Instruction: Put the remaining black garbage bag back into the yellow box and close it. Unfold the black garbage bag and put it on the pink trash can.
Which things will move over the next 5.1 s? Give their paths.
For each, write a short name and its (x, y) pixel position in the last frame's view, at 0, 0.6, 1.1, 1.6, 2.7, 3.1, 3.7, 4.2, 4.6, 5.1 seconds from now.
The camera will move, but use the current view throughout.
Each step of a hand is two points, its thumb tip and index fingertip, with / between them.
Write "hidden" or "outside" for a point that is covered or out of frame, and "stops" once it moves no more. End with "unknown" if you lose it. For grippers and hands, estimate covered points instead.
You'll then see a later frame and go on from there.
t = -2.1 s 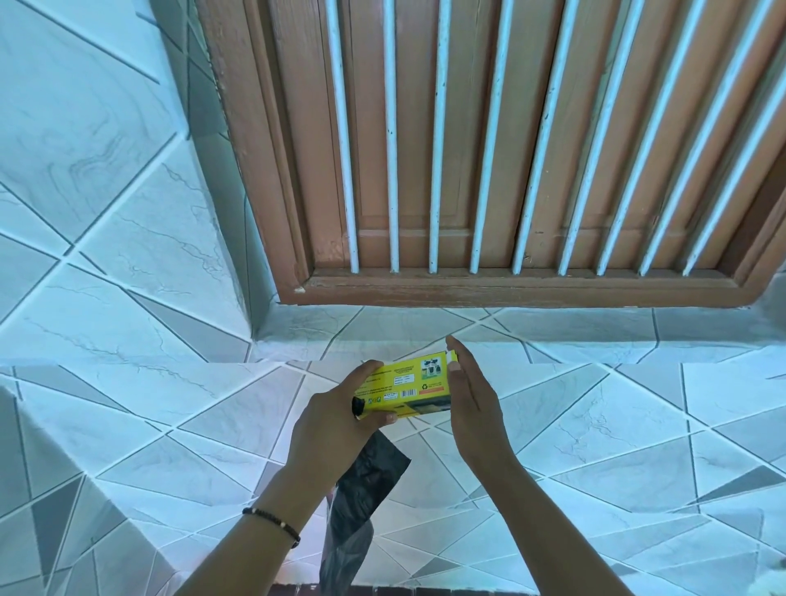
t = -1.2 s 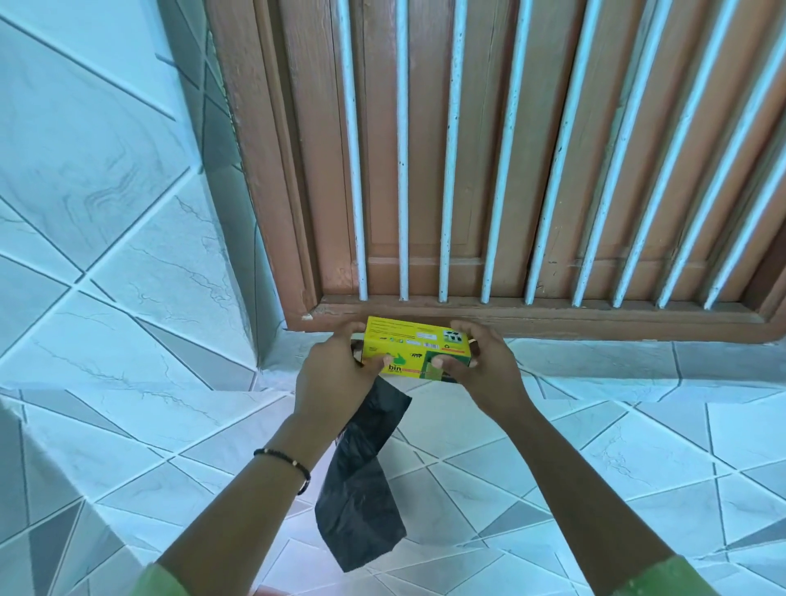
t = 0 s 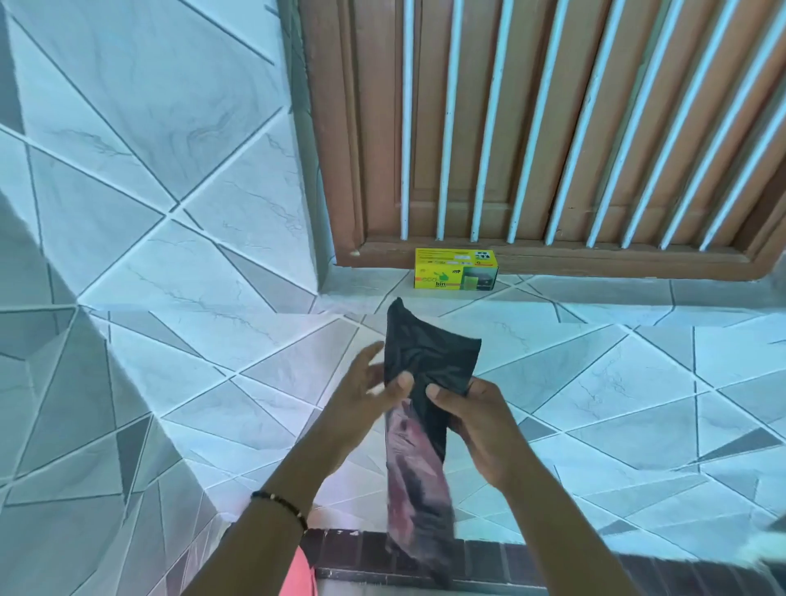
black garbage bag: (420, 424) (352, 576) outside outside outside outside outside outside outside (398, 541)
left hand: (417, 372)/(398, 348) (352, 543)/(371, 537) outside (374, 589)/(379, 584) (360, 513)/(372, 529) (421, 584)/outside (395, 592)/(364, 520) (433, 592)/outside (421, 574)/outside (275, 539)/(272, 580)
right hand: (421, 392)/(417, 383) (401, 544)/(395, 524) outside/(378, 579) (416, 550)/(409, 543) (416, 543)/(414, 564) (418, 536)/(416, 568) (485, 523)/(476, 553) (435, 578)/(430, 589) (461, 564)/(453, 582) (564, 523)/(538, 521)

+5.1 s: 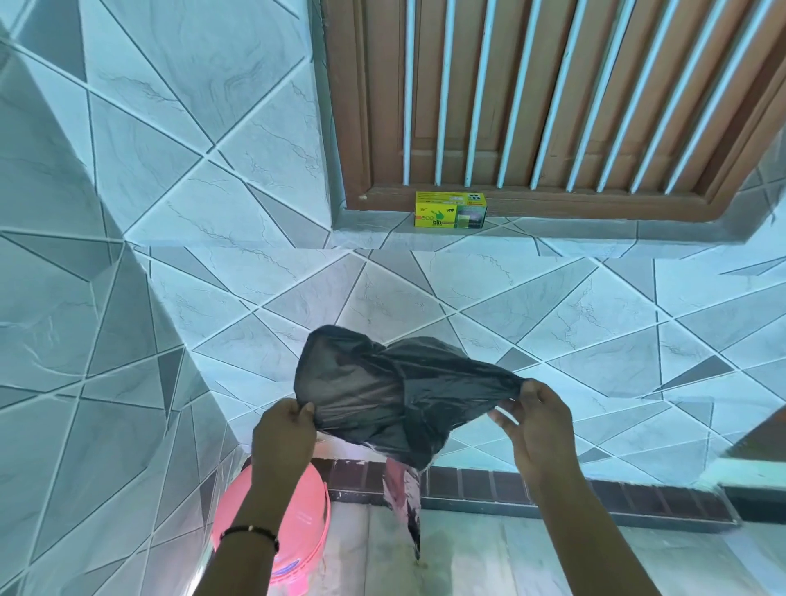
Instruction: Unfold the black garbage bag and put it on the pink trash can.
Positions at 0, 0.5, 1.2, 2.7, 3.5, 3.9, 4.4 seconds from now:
black garbage bag: (399, 399) (407, 424) (409, 411) (439, 423) (409, 445) (395, 455) (332, 461)
left hand: (305, 403)/(304, 427) (345, 378)/(362, 386) (300, 378)/(310, 357) (296, 425)/(337, 395) unknown
right hand: (524, 383)/(505, 382) (453, 367)/(465, 358) (513, 394)/(496, 387) (589, 387)/(580, 381) unknown

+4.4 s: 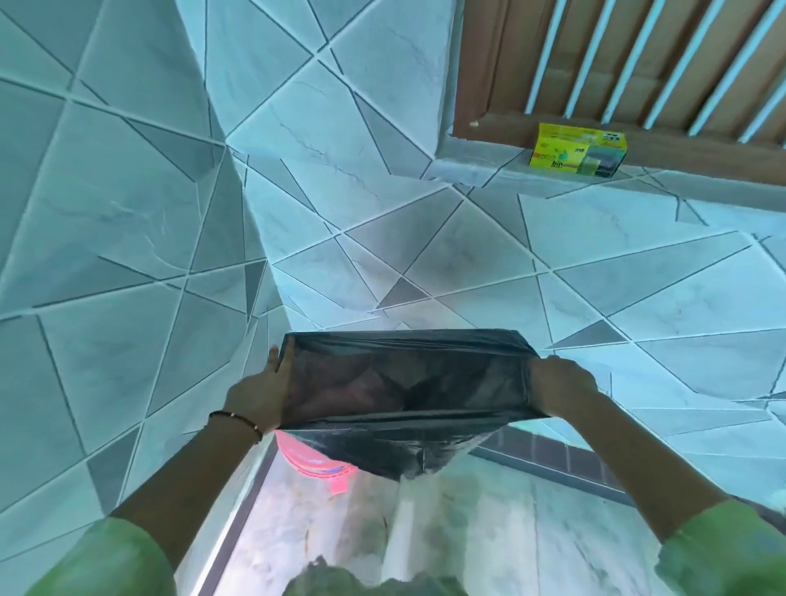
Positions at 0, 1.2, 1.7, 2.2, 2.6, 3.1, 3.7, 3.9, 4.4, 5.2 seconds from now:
black garbage bag: (408, 396) (310, 379) (316, 392) (321, 403) (312, 392) (309, 420) (312, 425) (330, 410) (317, 431) (323, 430)
left hand: (284, 397)/(298, 333) (182, 381)/(196, 321) unknown
right hand: (541, 384)/(534, 374) (419, 361)/(426, 356) unknown

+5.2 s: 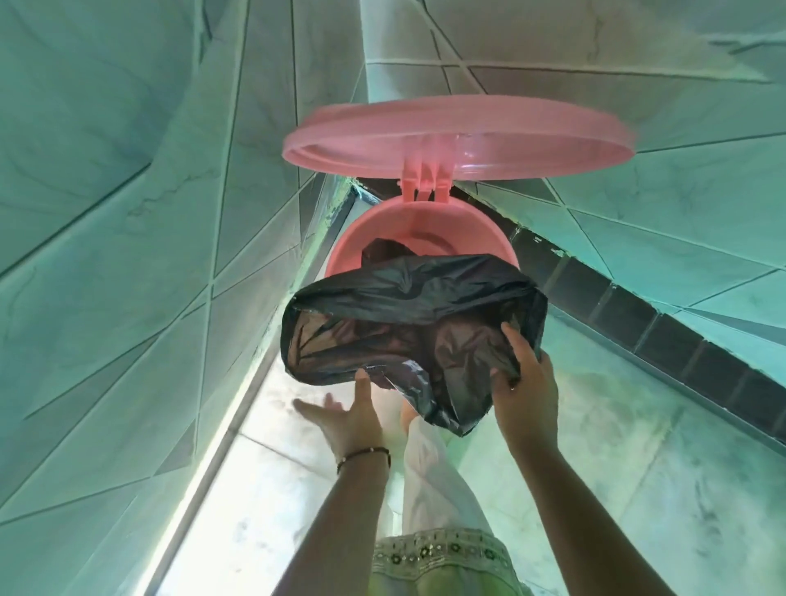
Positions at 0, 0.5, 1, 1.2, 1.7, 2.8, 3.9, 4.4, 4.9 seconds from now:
black garbage bag: (415, 332) (411, 330) (414, 320) (421, 318) (425, 301) (418, 296) (423, 291) stops
pink trash can lid: (458, 138) (458, 138) (458, 138) (458, 138) (458, 138) (458, 138) (458, 138) (462, 133) (431, 296)
right hand: (501, 370)/(504, 324) (532, 372)/(517, 344) (520, 315)/(512, 309) (527, 315)/(523, 316) (525, 244)/(523, 213) (476, 185)/(478, 210) (540, 315)/(510, 323) (667, 138)/(626, 114) (557, 279)/(534, 264)

